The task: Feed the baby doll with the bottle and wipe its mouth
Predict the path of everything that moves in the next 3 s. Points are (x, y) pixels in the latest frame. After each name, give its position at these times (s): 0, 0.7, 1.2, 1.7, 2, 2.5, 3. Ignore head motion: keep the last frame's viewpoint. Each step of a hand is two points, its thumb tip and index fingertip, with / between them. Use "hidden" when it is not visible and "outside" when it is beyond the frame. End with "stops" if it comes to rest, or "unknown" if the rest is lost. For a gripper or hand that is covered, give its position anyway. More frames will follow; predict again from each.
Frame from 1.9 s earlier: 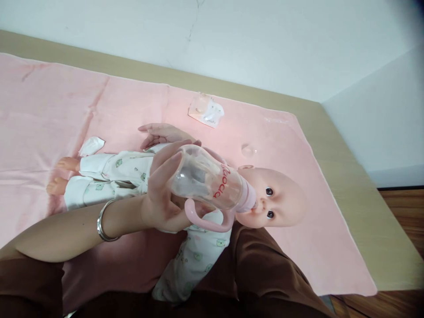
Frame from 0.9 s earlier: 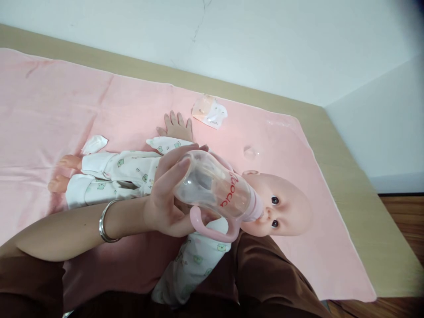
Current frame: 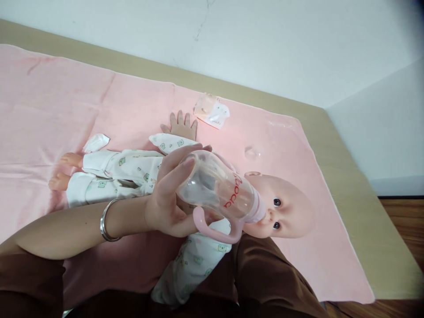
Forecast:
clear baby bottle with pink handles: (221, 191) (222, 191) (220, 190) (224, 191) (226, 197) (223, 187) (145, 90)
left hand: (220, 221)/(196, 158) (220, 231)/(194, 160) (221, 229)/(194, 160) (222, 230)/(210, 159) (206, 195)/(230, 180) (211, 194)/(240, 185) (135, 109)/(140, 76)
right hand: (180, 129)/(165, 116) (219, 204)/(211, 161) unknown

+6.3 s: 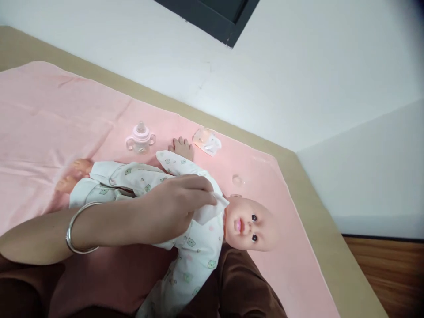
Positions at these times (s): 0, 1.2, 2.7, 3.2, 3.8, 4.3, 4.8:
white folded tissue: (211, 208) (238, 227) hidden hidden (108, 139) stops
baby doll in white patterned pajamas: (178, 205) (178, 205) (178, 205) (178, 205) (178, 205) (173, 208) (167, 211)
left hand: (192, 198)/(217, 210) (218, 229)/(238, 223) unknown
right hand: (171, 146)/(174, 142) (171, 145)/(173, 140) (172, 146)/(173, 142) (172, 146)/(173, 143) (171, 141)/(170, 140) (172, 146)/(174, 140) (254, 117)/(245, 111)

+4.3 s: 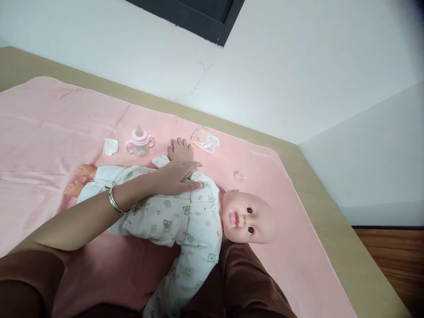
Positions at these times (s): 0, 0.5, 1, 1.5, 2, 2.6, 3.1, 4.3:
clear baby bottle with pink handles: (139, 142) (139, 142) (139, 142) (139, 142) (137, 141) (217, 153) (234, 169) (233, 169)
clear plastic bottle cap: (239, 177) (239, 177) (239, 177) (222, 129) hidden hidden hidden (243, 163)
left hand: (203, 185)/(201, 172) (197, 185)/(196, 177) (190, 180)/(188, 173) (164, 212)/(181, 190) (140, 257)/(158, 237) (142, 249)/(173, 224) (150, 239)/(176, 212) (185, 213)/(199, 195)
right hand: (171, 147)/(172, 142) (245, 114)/(238, 109) (247, 168)/(250, 160) (217, 137)/(218, 123) (141, 137)/(136, 126) (228, 155)/(223, 150) (238, 168)/(244, 145) (245, 179)/(248, 174)

